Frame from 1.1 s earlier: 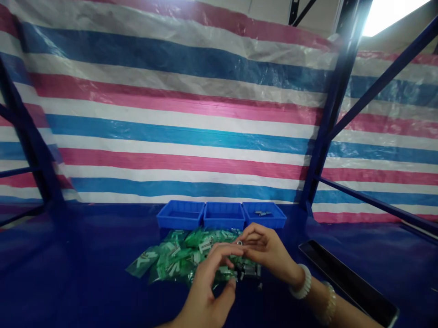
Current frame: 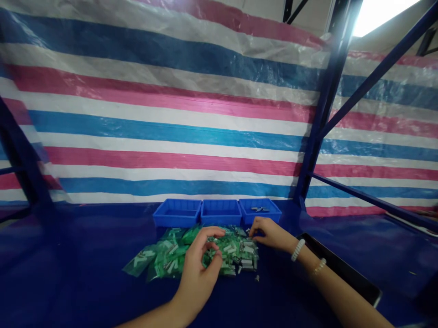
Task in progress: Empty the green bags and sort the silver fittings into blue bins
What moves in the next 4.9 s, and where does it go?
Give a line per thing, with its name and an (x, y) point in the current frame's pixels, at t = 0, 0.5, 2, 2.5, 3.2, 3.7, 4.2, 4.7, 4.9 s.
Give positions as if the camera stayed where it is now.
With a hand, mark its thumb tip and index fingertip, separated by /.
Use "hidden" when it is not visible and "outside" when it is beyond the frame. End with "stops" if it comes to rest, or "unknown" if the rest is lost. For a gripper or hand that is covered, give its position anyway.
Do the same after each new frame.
silver cylindrical fitting: hidden hidden hidden hidden hidden (241, 251) (238, 246) (256, 203) (255, 209)
left hand: (219, 252)/(224, 238) (233, 268)/(238, 241) (218, 252)/(224, 237) (220, 254)/(226, 241) (216, 249)/(223, 238) (235, 273)/(245, 259) (227, 274)/(236, 250) (221, 261)/(233, 247) (221, 261)/(232, 249)
right hand: (257, 237)/(251, 238) (237, 246)/(235, 241) (249, 259)/(251, 258) (249, 266)/(245, 265) (245, 271)/(243, 271) (236, 260)/(236, 254) (239, 254)/(238, 246) (253, 206)/(252, 203) (257, 207)/(257, 200)

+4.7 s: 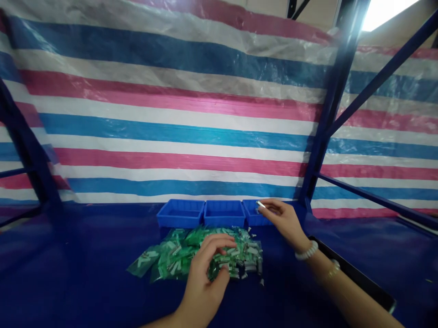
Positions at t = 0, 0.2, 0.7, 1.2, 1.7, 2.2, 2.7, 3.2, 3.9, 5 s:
silver cylindrical fitting: hidden hidden hidden (244, 248) (240, 267) (248, 248) (262, 202) hidden hidden hidden
silver cylindrical fitting: hidden hidden hidden hidden hidden hidden (260, 269) (257, 273) (276, 256) (246, 278)
left hand: (225, 264)/(237, 250) (225, 264)/(237, 252) (221, 258)/(232, 249) (228, 271)/(244, 250) (240, 289)/(248, 264) (231, 276)/(247, 248) (216, 240)/(231, 222) (212, 251)/(224, 243) (216, 257)/(227, 245) (221, 322)/(245, 270)
right hand: (258, 207)/(257, 205) (262, 209)/(262, 201) (255, 274)/(252, 271) (252, 254)/(247, 250) (238, 275)/(235, 265) (241, 258)/(247, 247) (261, 204)/(259, 201) (263, 264)/(270, 267) (275, 250)/(278, 250) (242, 279)/(245, 271)

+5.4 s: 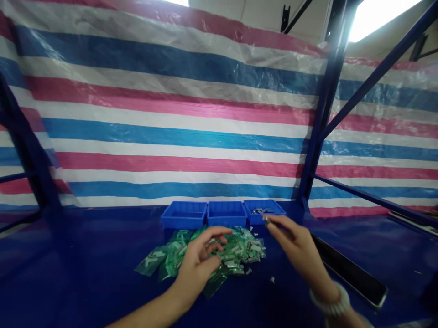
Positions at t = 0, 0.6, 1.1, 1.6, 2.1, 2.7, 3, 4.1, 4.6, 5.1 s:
silver cylindrical fitting: hidden hidden hidden (238, 230) (237, 237) (252, 206) hidden hidden hidden hidden
silver cylindrical fitting: hidden hidden hidden hidden hidden hidden hidden (231, 248) (235, 254) (241, 241)
left hand: (220, 259)/(231, 233) (209, 243)/(220, 227) (215, 244)/(224, 233) (227, 262)/(235, 233) (223, 275)/(233, 237) (220, 264)/(232, 240) (231, 271)/(247, 257) (231, 250)/(237, 247) (233, 255)/(236, 254) (227, 253)/(236, 248)
right hand: (268, 226)/(262, 218) (253, 238)/(250, 242) (257, 261)/(252, 263) (237, 234)/(235, 230) (236, 243)/(236, 240) (254, 207)/(247, 204) (256, 207)/(253, 200) (234, 246)/(235, 258) (234, 258)/(232, 253) (234, 251)/(239, 242)

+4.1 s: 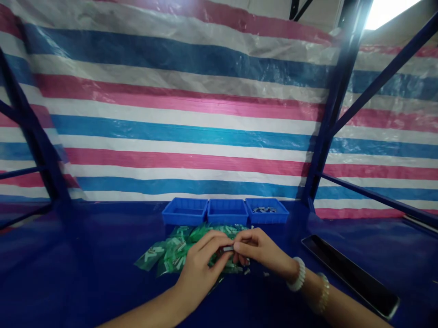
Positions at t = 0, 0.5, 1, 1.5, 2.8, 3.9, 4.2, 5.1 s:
silver cylindrical fitting: (229, 248) (233, 254) (239, 241) (263, 202) hidden hidden hidden hidden
silver cylindrical fitting: hidden hidden hidden hidden (231, 244) (252, 210) hidden hidden
left hand: (229, 250)/(235, 247) (231, 255)/(235, 254) (224, 253)/(234, 248) (227, 264)/(243, 258) (228, 247)/(230, 245) (221, 250)/(232, 250) (217, 244)/(227, 243) (225, 250)/(226, 250)
right hand: (232, 246)/(233, 258) (232, 258)/(230, 253) (232, 250)/(238, 241) (261, 202)/(262, 200) (231, 249)/(232, 246) (251, 213)/(247, 207) (264, 201)/(262, 190) (240, 266)/(247, 262)

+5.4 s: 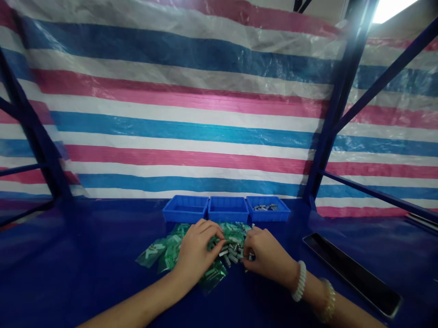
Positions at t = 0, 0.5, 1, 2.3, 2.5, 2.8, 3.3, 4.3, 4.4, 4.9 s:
green bag of fittings: hidden hidden hidden (256, 238) (257, 233) (268, 229) (270, 230) (275, 238) stops
left hand: (222, 239)/(223, 242) (235, 252)/(237, 239) (230, 253)/(232, 240) (221, 251)/(233, 239) (221, 251)/(233, 238) (221, 253)/(234, 240) (221, 252)/(233, 239) (228, 248)/(232, 248) (229, 248)/(232, 249) (230, 252)/(231, 244)
right hand: (246, 260)/(249, 262) (239, 246)/(239, 240) (240, 245)/(238, 242) (252, 255)/(244, 226) (256, 240)/(248, 221) (271, 233)/(260, 218) (265, 256)/(260, 246) (232, 243)/(235, 248) (232, 245)/(235, 247) (239, 248)/(235, 242)

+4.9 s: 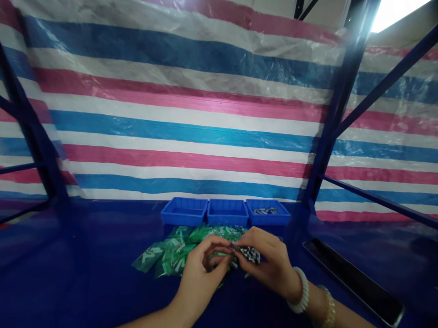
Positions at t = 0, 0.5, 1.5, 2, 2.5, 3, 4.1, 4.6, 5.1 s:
silver cylindrical fitting: (233, 246) (250, 214) hidden hidden hidden hidden hidden hidden hidden
silver cylindrical fitting: hidden hidden hidden hidden hidden hidden (235, 243) (252, 208) hidden
green bag of fittings: hidden hidden (233, 234) (257, 220) (258, 225) hidden hidden (254, 232) hidden
left hand: (230, 257)/(231, 248) (222, 250)/(231, 248) (224, 249)/(226, 227) (224, 270)/(232, 245) (217, 249)/(226, 246) (220, 254)/(231, 246) (220, 270)/(233, 244) (218, 254)/(235, 238) (219, 250)/(233, 240)
right hand: (239, 252)/(235, 247) (249, 217)/(247, 213) (241, 234)/(232, 229) (262, 212)/(258, 210) (272, 233)/(268, 231) (238, 234)/(233, 234) (234, 248)/(233, 245) (254, 212)/(250, 205) (240, 231)/(236, 233)

